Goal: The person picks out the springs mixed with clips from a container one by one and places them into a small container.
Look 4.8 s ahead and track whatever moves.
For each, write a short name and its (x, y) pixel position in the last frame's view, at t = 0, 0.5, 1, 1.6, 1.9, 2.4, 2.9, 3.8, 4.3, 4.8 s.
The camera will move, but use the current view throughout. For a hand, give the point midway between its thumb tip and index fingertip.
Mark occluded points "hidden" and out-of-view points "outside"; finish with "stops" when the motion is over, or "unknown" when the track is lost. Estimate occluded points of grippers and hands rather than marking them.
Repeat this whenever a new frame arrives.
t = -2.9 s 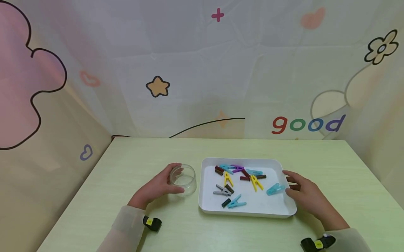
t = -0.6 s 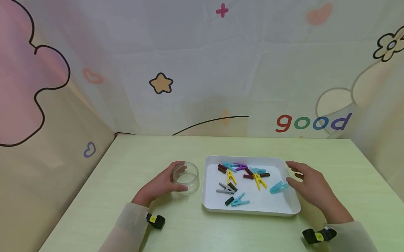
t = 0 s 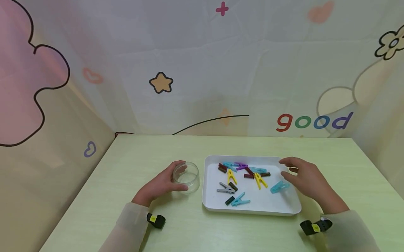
right hand: (277, 166) (272, 161) (267, 160) (262, 164) (260, 166) (258, 169) stops

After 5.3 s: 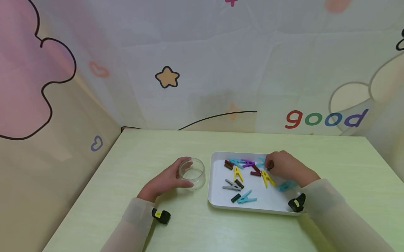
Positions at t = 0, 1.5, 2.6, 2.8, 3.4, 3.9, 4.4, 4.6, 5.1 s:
dark brown spring: (269, 168) (261, 163) (249, 163) (247, 163) (243, 164) (239, 165) (235, 165) (233, 166) (229, 165)
right hand: (265, 167) (256, 163) (245, 164) (243, 163) (239, 163) (236, 164) (233, 165) (231, 164) (227, 164)

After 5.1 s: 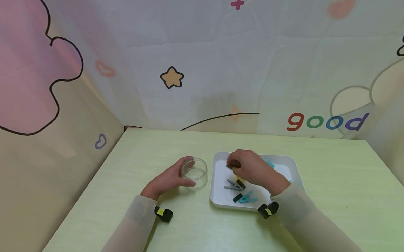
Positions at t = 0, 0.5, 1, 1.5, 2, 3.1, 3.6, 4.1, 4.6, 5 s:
dark brown spring: (232, 165) (227, 166) (222, 165) (216, 164) (212, 164) (202, 168) (198, 170) (197, 171) hidden hidden
right hand: (230, 164) (225, 164) (219, 163) (215, 163) (210, 163) (200, 166) (197, 168) stops

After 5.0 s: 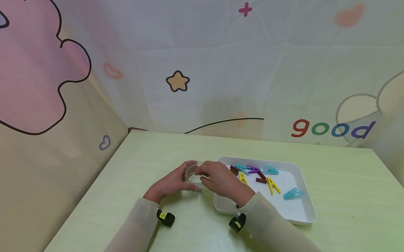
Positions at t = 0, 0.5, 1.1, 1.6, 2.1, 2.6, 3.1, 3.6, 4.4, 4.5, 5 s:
right hand: (200, 174) (200, 175) (202, 173) (206, 171) (210, 168) (214, 166) (218, 164) (223, 162) (229, 162) (230, 162) (234, 164)

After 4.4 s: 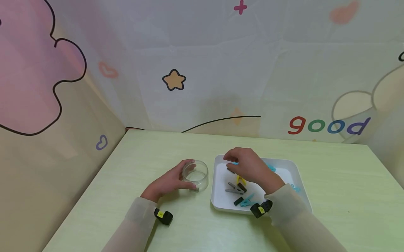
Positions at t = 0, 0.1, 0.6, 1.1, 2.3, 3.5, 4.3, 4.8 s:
right hand: (226, 160) (227, 160) (231, 162) (235, 163) (244, 167) (249, 171) (249, 173) (249, 174)

